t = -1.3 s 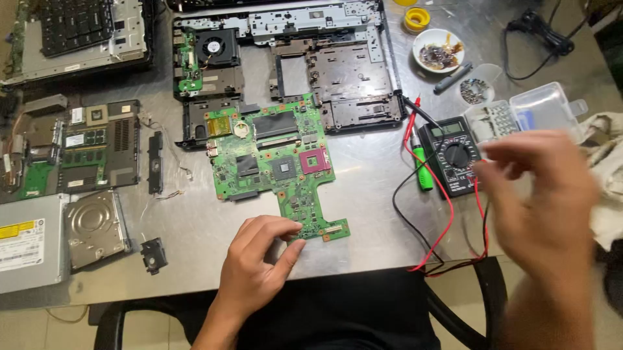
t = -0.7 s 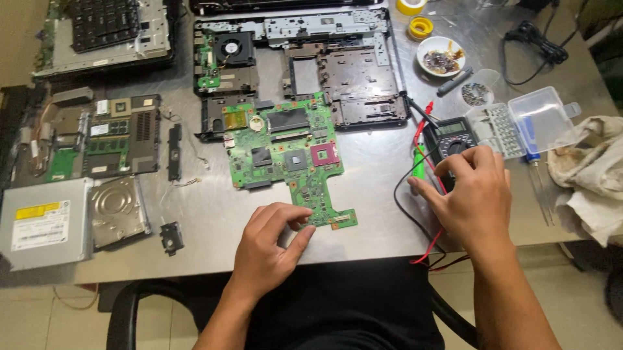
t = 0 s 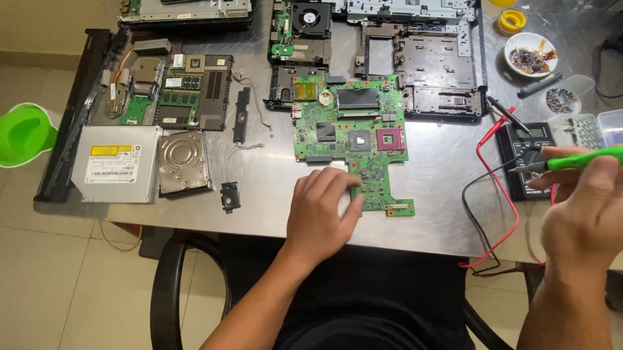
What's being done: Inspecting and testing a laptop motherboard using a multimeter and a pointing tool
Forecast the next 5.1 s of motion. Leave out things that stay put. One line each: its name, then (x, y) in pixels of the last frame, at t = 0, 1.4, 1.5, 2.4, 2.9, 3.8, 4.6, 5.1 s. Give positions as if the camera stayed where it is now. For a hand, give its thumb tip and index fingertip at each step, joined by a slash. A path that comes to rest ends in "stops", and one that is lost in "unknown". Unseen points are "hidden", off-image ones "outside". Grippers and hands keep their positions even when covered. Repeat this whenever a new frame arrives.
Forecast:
green-handled screwdriver: (574, 160) (396, 223) (396, 223) (396, 226) (395, 225) (413, 218) (469, 184) (463, 167)
left hand: (359, 198)/(359, 189) (367, 199)/(357, 181) (366, 200)/(359, 184) (367, 199)/(363, 183) (367, 199)/(363, 183) (368, 200)/(362, 183) (312, 177)/(299, 155) (287, 169)/(276, 152)
right hand: (609, 162)/(559, 160) (379, 215)/(388, 214) (378, 211)/(387, 210) (379, 216)/(386, 217) (378, 214)/(385, 215) (399, 205)/(407, 209) (449, 187)/(463, 183) (374, 214)/(400, 175)

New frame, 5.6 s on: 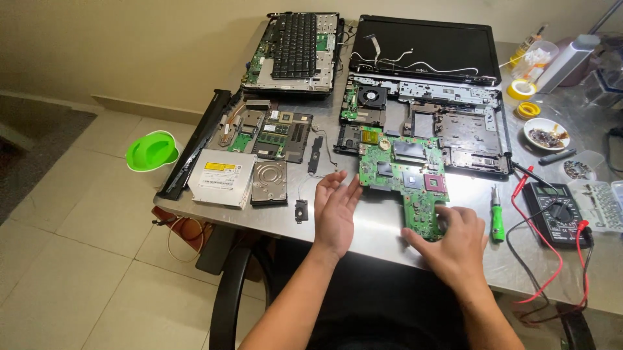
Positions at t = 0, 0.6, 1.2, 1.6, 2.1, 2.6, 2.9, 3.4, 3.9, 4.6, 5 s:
green laptop motherboard: (412, 176) (416, 177) (407, 194) (400, 183) (383, 190) (426, 180) (495, 171) (489, 212) (458, 250) (400, 175) (404, 179)
left hand: (345, 187)/(339, 177) (339, 187)/(338, 177) (350, 191)/(345, 173) (359, 171)/(345, 161) (374, 166)/(395, 144) (381, 150)/(398, 154) (342, 186)/(399, 132) (327, 202)/(417, 158) (340, 220)/(424, 197) (333, 198)/(412, 181) (332, 203)/(413, 185)
right hand: (404, 232)/(435, 209) (406, 235)/(439, 215) (439, 249)/(464, 204) (460, 227)/(457, 209) (418, 276)/(417, 273) (487, 246)/(476, 263) (572, 241)/(586, 228) (569, 217)/(568, 214) (536, 203)/(525, 189) (501, 222)/(497, 183) (449, 232)/(442, 204)

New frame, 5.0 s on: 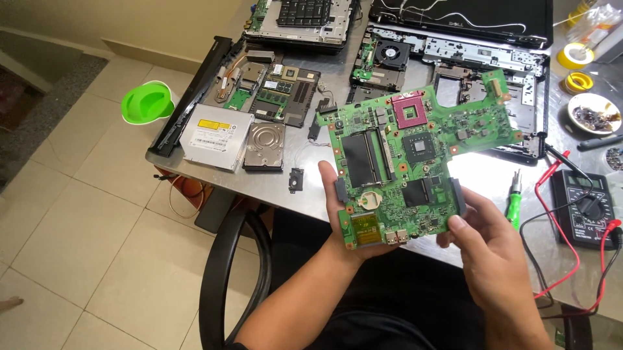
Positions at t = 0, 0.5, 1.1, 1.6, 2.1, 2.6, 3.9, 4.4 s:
green laptop motherboard: (413, 154) (454, 142) (515, 147) (506, 144) (522, 143) (519, 142) (503, 138) (480, 145)
left hand: (324, 176)/(421, 162) (321, 164)/(399, 136) (322, 184)/(378, 136) (407, 240)/(398, 159) (407, 241)/(406, 171) (401, 218)/(366, 139) (329, 204)/(433, 173) (378, 195)/(418, 178)
right hand: (453, 219)/(451, 186) (487, 213)/(484, 178) (540, 221)/(550, 190) (518, 220)/(540, 192) (526, 219)/(549, 192) (525, 219)/(547, 189) (514, 218)/(528, 187) (494, 230)/(512, 194)

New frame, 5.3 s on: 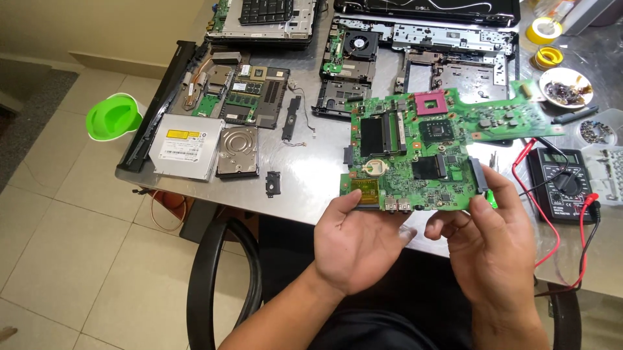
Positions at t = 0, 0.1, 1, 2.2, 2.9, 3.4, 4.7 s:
green laptop motherboard: (428, 136) (426, 139) (428, 135) (419, 144) (432, 128) (443, 122) (450, 134)
left hand: (360, 190)/(397, 176) (362, 190)/(401, 179) (369, 201)/(405, 177) (366, 197)/(409, 180) (375, 221)/(412, 183) (380, 245)/(407, 221) (372, 222)/(418, 183)
right hand: (474, 201)/(472, 170) (476, 198)/(475, 171) (463, 220)/(501, 159) (474, 219)/(491, 155) (521, 217)/(509, 158) (508, 221)/(518, 165) (529, 223)/(523, 172)

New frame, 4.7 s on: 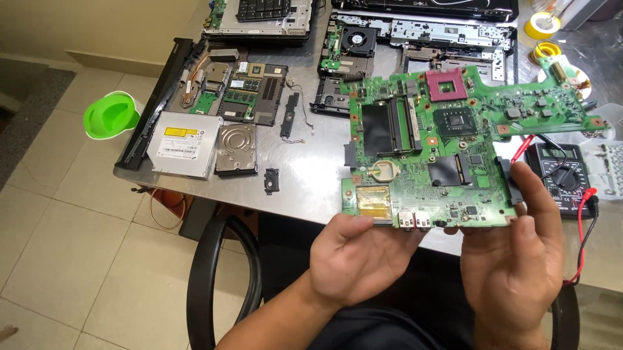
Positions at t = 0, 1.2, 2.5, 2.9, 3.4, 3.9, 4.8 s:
green laptop motherboard: (447, 130) (447, 126) (449, 119) (447, 121) (430, 139) (415, 143) (422, 132)
left hand: (370, 219)/(415, 180) (360, 230)/(404, 181) (354, 234)/(404, 177) (356, 230)/(403, 176) (356, 204)/(415, 170) (355, 201)/(405, 172) (355, 213)/(400, 174)
right hand: (526, 219)/(520, 167) (504, 225)/(506, 170) (484, 221)/(505, 172) (486, 222)/(503, 171) (490, 201)/(483, 163) (478, 195)/(469, 165) (476, 209)/(473, 165)

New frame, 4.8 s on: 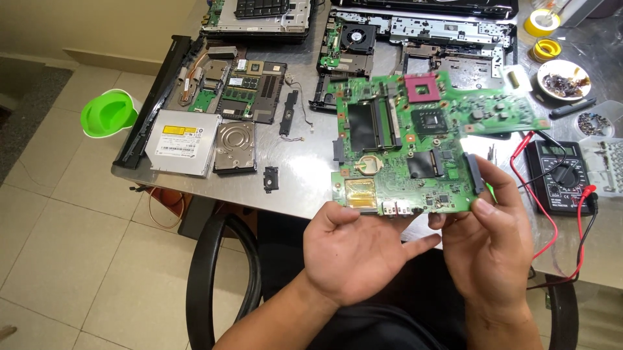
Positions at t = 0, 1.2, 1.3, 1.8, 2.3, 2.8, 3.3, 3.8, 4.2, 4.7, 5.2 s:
green laptop motherboard: (422, 128) (453, 120) (451, 120) (435, 124) (434, 126) (434, 127) (432, 126) (445, 124) (450, 127) stops
left hand: (355, 210)/(400, 171) (356, 235)/(394, 188) (357, 234)/(387, 191) (358, 223)/(398, 178) (357, 224)/(398, 173) (359, 223)/(400, 172) (357, 225)/(397, 175) (363, 230)/(416, 184) (362, 232)/(414, 182) (361, 235)/(412, 188) (362, 238)/(414, 187)
right hand: (476, 206)/(473, 161) (482, 219)/(522, 179) (483, 215)/(535, 190) (463, 206)/(431, 196) (457, 205)/(422, 199) (457, 209)/(421, 199) (453, 206)/(418, 197) (453, 220)/(416, 223) (442, 227)/(417, 229) (442, 223)/(416, 229) (443, 223)/(418, 235)

